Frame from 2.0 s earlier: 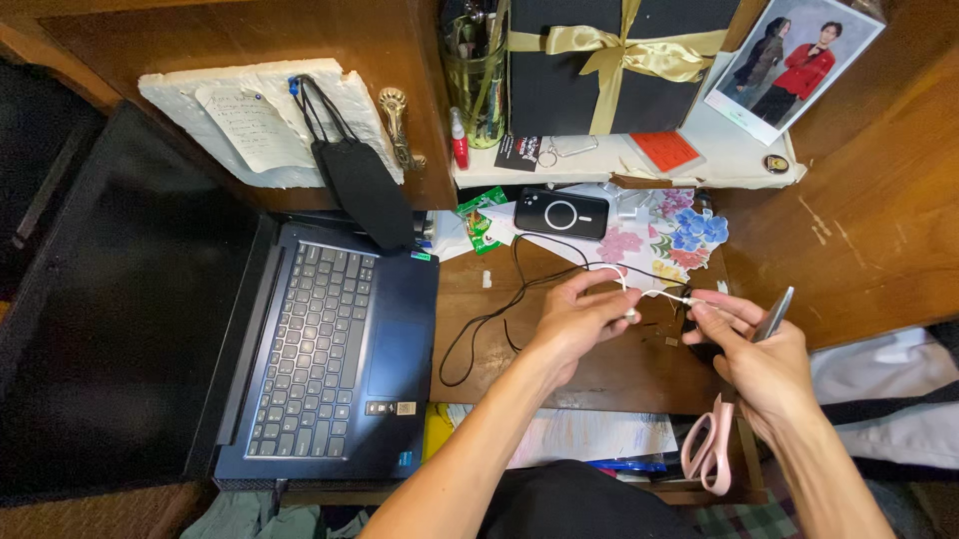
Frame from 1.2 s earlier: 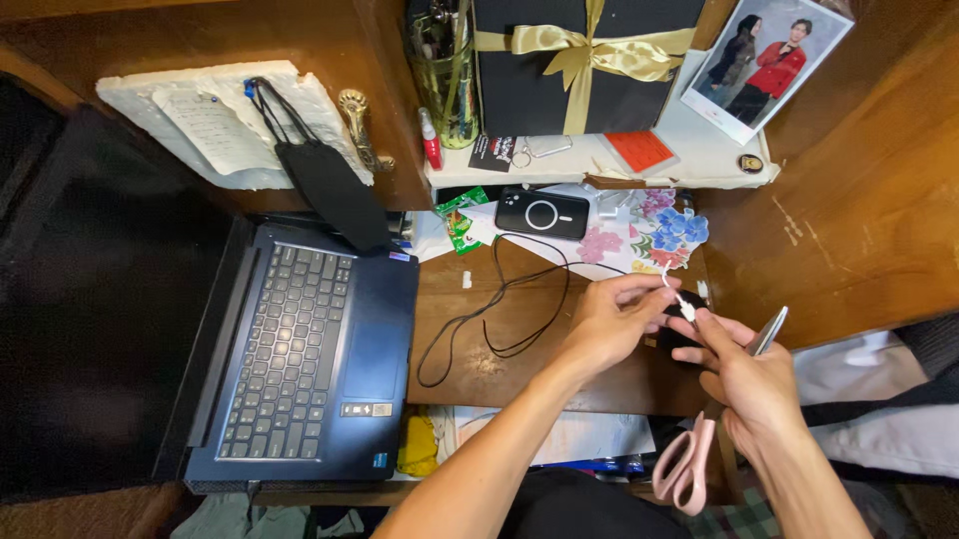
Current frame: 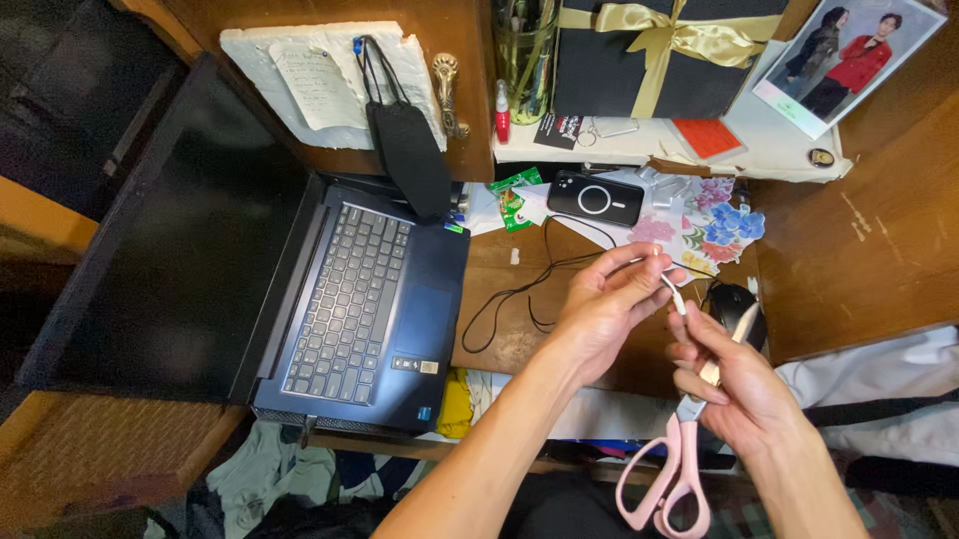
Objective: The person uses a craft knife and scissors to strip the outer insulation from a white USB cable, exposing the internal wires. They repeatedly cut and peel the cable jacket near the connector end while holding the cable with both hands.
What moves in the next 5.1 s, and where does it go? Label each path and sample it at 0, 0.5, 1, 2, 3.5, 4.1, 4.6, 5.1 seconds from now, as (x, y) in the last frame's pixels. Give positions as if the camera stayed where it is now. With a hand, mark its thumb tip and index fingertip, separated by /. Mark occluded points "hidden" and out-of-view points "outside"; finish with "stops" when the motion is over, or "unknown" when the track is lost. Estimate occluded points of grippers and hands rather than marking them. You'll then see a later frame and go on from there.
pink-handled scissors: (692, 404) (687, 424) (691, 327) (909, 178) (810, 211) (902, 198) (890, 215) (908, 217)
short white USB cable: (671, 287) (622, 297) (597, 221) outside outside outside outside outside
left hand: (656, 263)/(661, 250) (631, 260)/(643, 250) (593, 221)/(607, 209) (831, 8)/outside outside outside outside outside
right hand: (694, 308)/(675, 308) (661, 305)/(645, 334) (660, 225)/(634, 241) (844, 47)/(777, 52) (731, 4)/outside (847, 24)/outside (824, 52)/(771, 13) (846, 53)/(804, 11)

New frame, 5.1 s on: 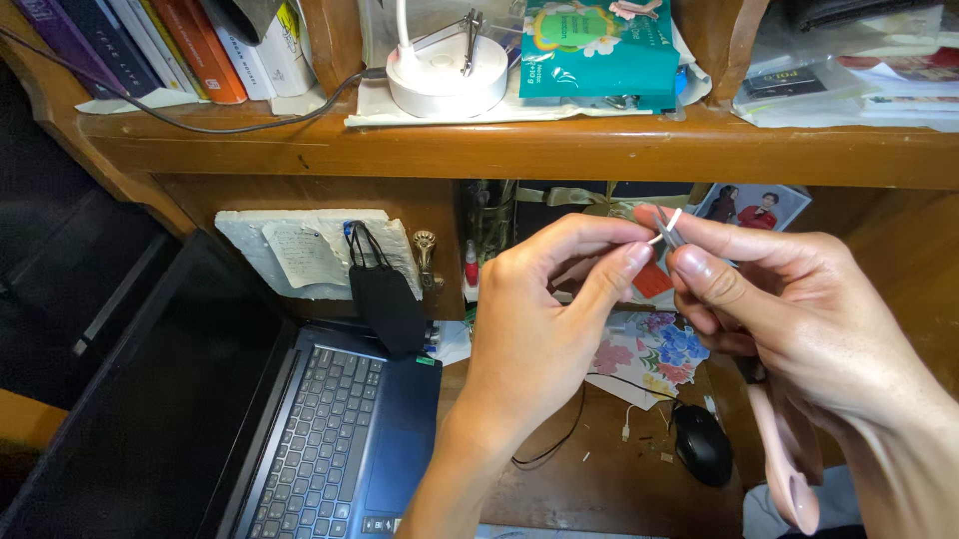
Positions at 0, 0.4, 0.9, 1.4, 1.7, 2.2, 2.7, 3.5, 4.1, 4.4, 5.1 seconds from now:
pink-handled scissors: (748, 370) (744, 374) (744, 375) (742, 374) (745, 401) (641, 248) (641, 248) (757, 421) (641, 261) (654, 254) (651, 257)
short white USB cable: (662, 232) (657, 234) (659, 237) (655, 245) (641, 239) (642, 238) (644, 236) (657, 233) (631, 250) (645, 241) (646, 247)
left hand: (638, 254)/(647, 239) (647, 255)/(647, 243) (647, 257)/(648, 235) (642, 252)/(637, 232) (633, 251)/(625, 230) (625, 256)/(625, 242) (631, 254)/(628, 239) (639, 256)/(636, 240) (617, 262)/(612, 254) (630, 258)/(627, 243) (631, 257)/(623, 234)
right hand: (689, 264)/(663, 229) (683, 269)/(653, 234) (687, 269)/(652, 246) (675, 265)/(643, 226) (654, 271)/(638, 214) (640, 261)/(627, 204) (652, 267)/(630, 218) (678, 267)/(651, 233) (664, 281)/(645, 268) (671, 267)/(656, 263) (669, 271)/(651, 274)

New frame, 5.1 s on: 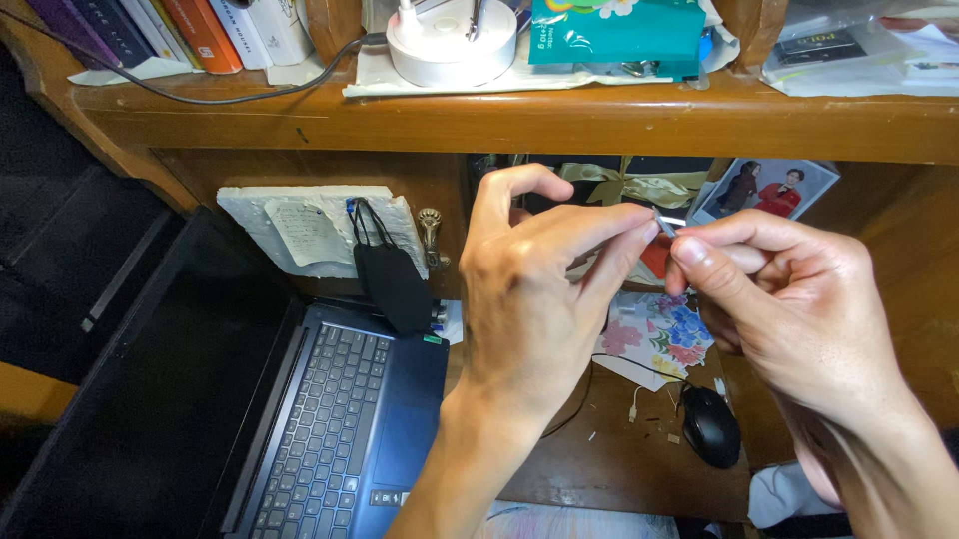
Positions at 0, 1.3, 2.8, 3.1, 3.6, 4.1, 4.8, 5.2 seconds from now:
pink-handled scissors: (668, 234) (768, 412) (768, 418) (762, 418) (764, 402) (782, 418) (773, 426) (780, 407)
short white USB cable: (665, 222) (675, 202) (681, 218) (674, 228) (698, 211) (693, 204) (687, 220) (687, 209)
left hand: (649, 233)/(641, 209) (654, 226)/(655, 211) (629, 234)/(658, 228) (633, 230)/(646, 234) (682, 224)/(659, 221) (687, 229)/(665, 226) (662, 220)/(659, 234) (675, 220)/(668, 226)
right hand: (688, 249)/(669, 252) (698, 241)/(677, 249) (692, 244)/(675, 252) (683, 248)/(667, 260) (709, 230)/(687, 241) (707, 238)/(692, 242) (699, 248)/(683, 253) (703, 265)/(685, 245)

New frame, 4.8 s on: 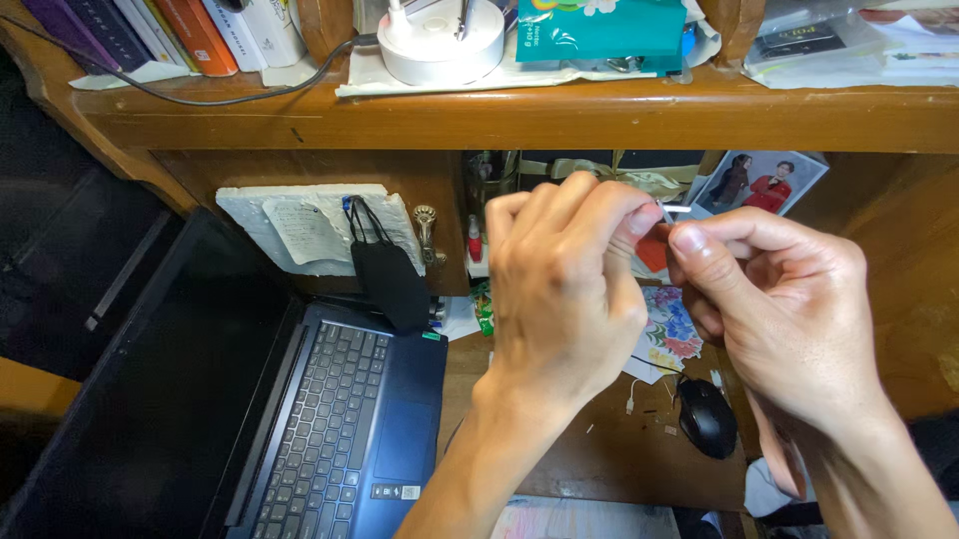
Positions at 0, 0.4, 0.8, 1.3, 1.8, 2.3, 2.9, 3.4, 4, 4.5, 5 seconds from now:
pink-handled scissors: (758, 410) (765, 392) (677, 221) (704, 356) (662, 227) (660, 212) (693, 343) (699, 337) (713, 336) (712, 337) (715, 344)
short white USB cable: (670, 210) (669, 198) (670, 200) (663, 199) (658, 208) (671, 218) (660, 219) (650, 221) (657, 219) (657, 225) (631, 246)
left hand: (645, 210)/(643, 223) (657, 209)/(652, 215) (656, 217)/(662, 216) (651, 210)/(663, 222) (649, 224)/(644, 227) (658, 233)/(657, 233) (656, 230)/(673, 235) (647, 223)/(662, 207) (645, 231)/(659, 216) (641, 242)/(671, 210) (662, 244)/(676, 246)
right hand: (685, 237)/(671, 243) (689, 254)/(672, 235) (677, 243)/(656, 214) (683, 239)/(640, 263) (685, 245)/(652, 248) (678, 235)/(646, 237) (694, 209)/(648, 257) (699, 221)/(646, 225) (681, 249)/(676, 238) (696, 249)/(696, 234) (672, 270)/(675, 256)

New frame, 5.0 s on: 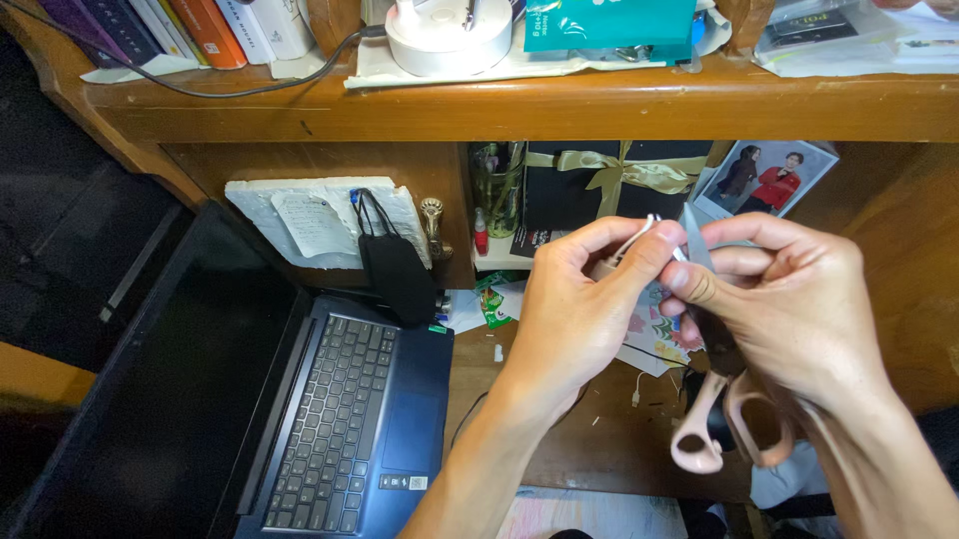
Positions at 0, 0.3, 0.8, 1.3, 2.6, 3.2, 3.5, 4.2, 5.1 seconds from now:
pink-handled scissors: (718, 338) (689, 333) (706, 330) (706, 341) (635, 240) (637, 239) (635, 239) (630, 235) (641, 224)
short white USB cable: (632, 240) (590, 229) (610, 206) (621, 196) (627, 221) (633, 222) (631, 221) (635, 224) (648, 216)
left hand: (664, 237)/(678, 240) (625, 214)/(637, 226) (611, 219)/(632, 197) (616, 219)/(626, 206) (619, 236)/(614, 235) (620, 240)/(620, 236) (620, 236)/(624, 233) (622, 245)/(629, 233) (631, 230)/(633, 227)
right hand: (675, 264)/(677, 250) (656, 271)/(650, 243) (681, 258)/(672, 242) (676, 271)/(653, 218) (641, 272)/(637, 226) (646, 264)/(634, 218) (646, 258)/(632, 214) (644, 251)/(627, 218) (654, 245)/(633, 232)

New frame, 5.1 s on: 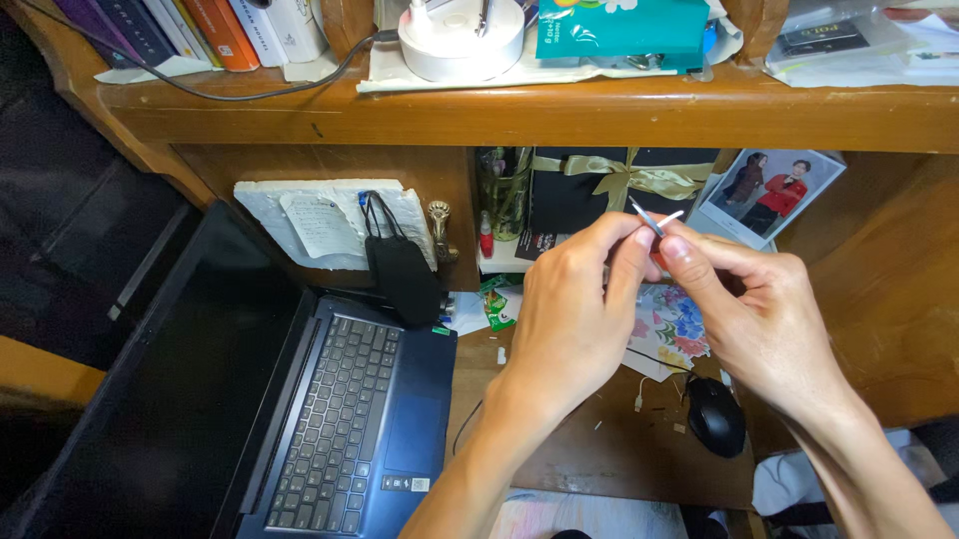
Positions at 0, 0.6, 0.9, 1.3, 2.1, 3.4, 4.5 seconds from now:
short white USB cable: (665, 222) (669, 215) (663, 217) (672, 214) (655, 226) (642, 229) (643, 218)
left hand: (647, 235)/(649, 232) (658, 238)/(653, 232) (654, 234)/(652, 233) (657, 239)/(657, 227) (665, 233)/(647, 226) (644, 240)/(648, 250) (639, 241)/(651, 254)
right hand: (670, 250)/(647, 237) (679, 247)/(666, 221) (677, 252)/(664, 227) (685, 244)/(673, 234) (689, 246)/(676, 220) (668, 255)/(668, 251) (672, 257)/(660, 230)

